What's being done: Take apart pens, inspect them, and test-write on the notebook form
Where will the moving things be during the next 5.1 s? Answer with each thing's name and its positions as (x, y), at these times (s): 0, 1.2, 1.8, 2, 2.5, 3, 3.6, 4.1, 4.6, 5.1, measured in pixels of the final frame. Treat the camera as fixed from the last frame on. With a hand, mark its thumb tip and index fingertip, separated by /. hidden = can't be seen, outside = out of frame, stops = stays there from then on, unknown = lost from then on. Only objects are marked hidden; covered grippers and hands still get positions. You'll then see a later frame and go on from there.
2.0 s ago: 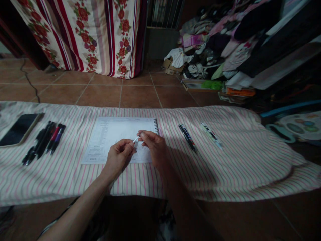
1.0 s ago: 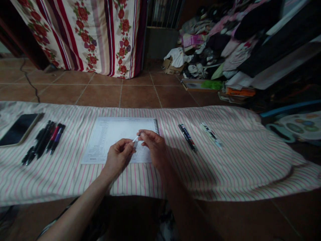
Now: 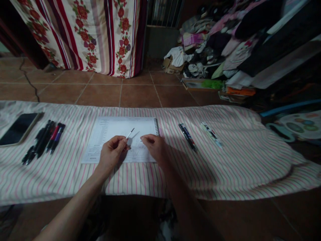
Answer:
white pen refill with dark tip: (129, 135) (121, 134) (122, 134) (124, 134) (127, 135) (134, 137) stops
left hand: (129, 140)/(127, 141) (120, 139)/(120, 141) (122, 139)/(121, 141) (123, 139)/(123, 142) (126, 140)/(125, 142) (132, 142)/(131, 145) (133, 143)/(133, 147) stops
right hand: (142, 138)/(140, 140) (142, 139)/(135, 141) (142, 140)/(139, 140) (143, 133)/(142, 133) (145, 129)/(145, 126) (146, 128)/(146, 128) (143, 131)/(142, 131) (141, 132)/(139, 133) (139, 134)/(137, 134) (138, 134)/(137, 134)

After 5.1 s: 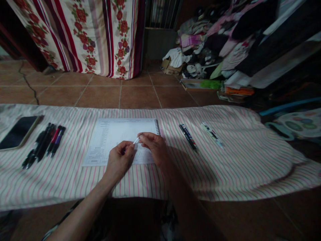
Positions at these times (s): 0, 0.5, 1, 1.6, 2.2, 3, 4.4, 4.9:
white pen refill with dark tip: (136, 141) (136, 141) (136, 141) (135, 139) (136, 140) (136, 140) (127, 133) (131, 135)
left hand: (135, 145)/(135, 150) (136, 145)/(136, 148) (136, 145)/(136, 148) (134, 144)/(135, 147) (134, 145)/(135, 147) (134, 145)/(136, 147) (126, 140)/(125, 143) (130, 141)/(129, 144)
right hand: (140, 135)/(138, 136) (140, 135)/(138, 134) (141, 135)/(138, 134) (142, 134)/(138, 133) (142, 135)/(139, 134) (141, 135)/(137, 134) (165, 130)/(165, 126) (164, 136)/(163, 134)

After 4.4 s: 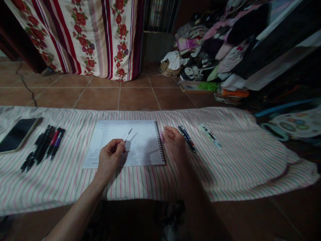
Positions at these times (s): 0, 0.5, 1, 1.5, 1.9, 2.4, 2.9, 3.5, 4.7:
white pen refill with dark tip: (127, 135) (131, 137) (132, 136) (132, 136) (134, 137) (139, 139) (142, 142) (143, 144) (139, 147)
pink pen barrel: (161, 135) (161, 135) (163, 137) (164, 132) (163, 132) (165, 131) (162, 132) (159, 134) (147, 139)
left hand: (126, 142)/(126, 145) (130, 143)/(129, 146) (131, 143)/(131, 145) (132, 143)/(131, 145) (132, 143)/(132, 145) (137, 146)/(136, 148) (139, 147)/(140, 150) stops
right hand: (164, 132)/(165, 128) (164, 137)/(162, 136) (165, 140)/(163, 138) (166, 136)/(163, 129) (165, 133)/(162, 130) (164, 129)/(160, 128) (161, 129)/(156, 128) (159, 131)/(154, 130) (148, 136)/(144, 135)

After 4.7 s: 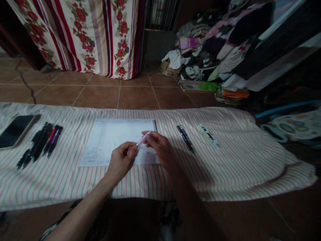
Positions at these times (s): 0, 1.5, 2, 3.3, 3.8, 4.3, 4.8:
pink pen barrel: (143, 138) (140, 139) (140, 139) (137, 140) (137, 141) (140, 140) (140, 141)
right hand: (146, 135)/(142, 134) (140, 140)/(139, 139) (139, 140)/(140, 140) (142, 136)/(141, 133) (144, 135)/(141, 133) (146, 134)/(144, 134) (147, 133)/(146, 132)

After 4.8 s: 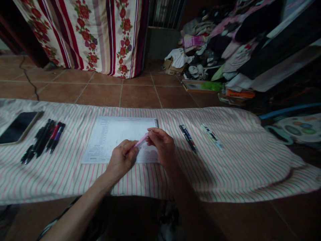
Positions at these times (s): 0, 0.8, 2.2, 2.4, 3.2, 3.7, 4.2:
right hand: (149, 132)/(148, 130) (148, 130)/(151, 138) (146, 133)/(149, 140) (147, 133)/(150, 141) (148, 132)/(143, 136) (146, 135)/(144, 132) (145, 135)/(148, 139)

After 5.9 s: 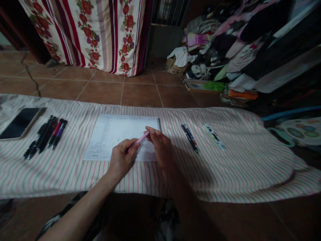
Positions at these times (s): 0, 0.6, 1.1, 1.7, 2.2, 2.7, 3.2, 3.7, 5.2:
right hand: (152, 130)/(145, 128) (146, 133)/(147, 136) (148, 132)/(143, 129) (146, 133)/(144, 135) (146, 134)/(145, 135) (148, 132)/(144, 131) (145, 133)/(144, 135) (149, 132)/(146, 131) (146, 134)/(145, 130)

